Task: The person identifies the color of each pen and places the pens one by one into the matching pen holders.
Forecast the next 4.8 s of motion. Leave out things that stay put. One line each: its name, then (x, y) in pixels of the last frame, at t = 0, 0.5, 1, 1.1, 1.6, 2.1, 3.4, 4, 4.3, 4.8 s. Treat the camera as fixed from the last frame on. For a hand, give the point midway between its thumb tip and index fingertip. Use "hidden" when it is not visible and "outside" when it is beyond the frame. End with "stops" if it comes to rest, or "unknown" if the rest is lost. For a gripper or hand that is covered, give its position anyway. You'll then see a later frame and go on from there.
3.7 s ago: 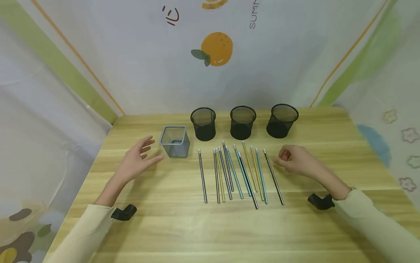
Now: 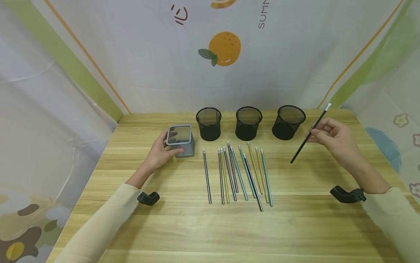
black pencil: (310, 134) (316, 129) (320, 122) (321, 121) (326, 114) (328, 108) (330, 100) (328, 98) (324, 100) (319, 104)
right hand: (309, 132) (315, 128) (320, 122) (322, 120) (327, 113) (328, 106) (330, 100) (327, 97) (324, 99) (318, 102)

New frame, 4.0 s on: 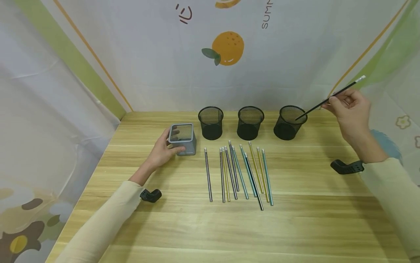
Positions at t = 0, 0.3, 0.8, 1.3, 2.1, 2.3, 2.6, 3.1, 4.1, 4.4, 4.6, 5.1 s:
black pencil: (330, 98) (327, 100) (322, 104) (316, 107) (310, 118) stops
right hand: (330, 97) (326, 99) (320, 103) (313, 109) (310, 107) (316, 103) (321, 101) (328, 98) (309, 115) (294, 128) (285, 136) (271, 148)

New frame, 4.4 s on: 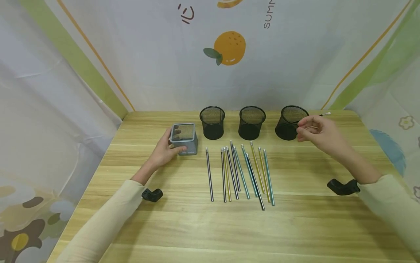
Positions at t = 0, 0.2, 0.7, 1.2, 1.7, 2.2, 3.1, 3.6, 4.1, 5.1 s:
teal pencil: (269, 177) (269, 177) (269, 177) (269, 177) (271, 177) (274, 177) (285, 172) (291, 166) (294, 161) (296, 143)
right hand: (296, 128) (287, 136) (272, 148) (266, 157) (265, 160) (266, 163) (277, 154) (285, 147) (290, 141) (296, 127)

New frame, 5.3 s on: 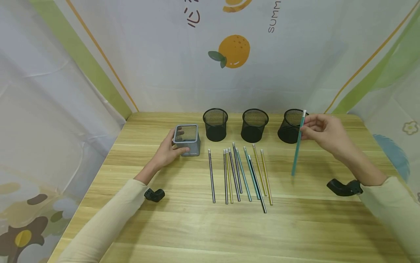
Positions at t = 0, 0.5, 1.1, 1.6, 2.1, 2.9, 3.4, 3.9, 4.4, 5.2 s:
teal pencil: (299, 142) (298, 134) (300, 123) (300, 112) (298, 106) (281, 107) (270, 115) (263, 124) stops
right hand: (299, 127) (301, 123) (304, 115) (306, 107) (304, 99) (286, 100) (273, 111) (267, 116) (275, 113) (286, 121)

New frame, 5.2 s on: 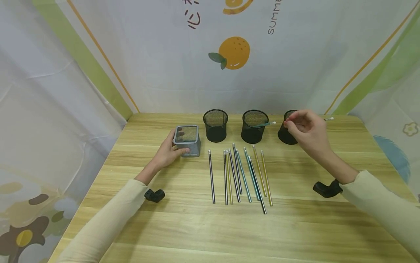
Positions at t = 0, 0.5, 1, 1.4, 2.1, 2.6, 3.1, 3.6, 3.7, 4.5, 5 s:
yellow pencil: (266, 178) (266, 178) (266, 178) (266, 178) (266, 178) (271, 178) (274, 177) (277, 173) (278, 173) (279, 171) (275, 167)
right hand: (286, 121) (279, 133) (271, 143) (266, 150) (261, 162) (265, 165) (264, 162) (268, 157) (269, 156) (271, 154) (268, 152)

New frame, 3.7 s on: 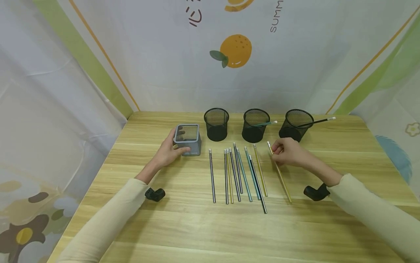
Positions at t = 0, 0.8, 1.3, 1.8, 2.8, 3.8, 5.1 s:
yellow pencil: (280, 172) (281, 170) (276, 167) (271, 161) (260, 145) (250, 130) (228, 110)
right hand: (270, 156) (272, 154) (270, 151) (267, 149) (262, 138) (254, 126) (230, 106)

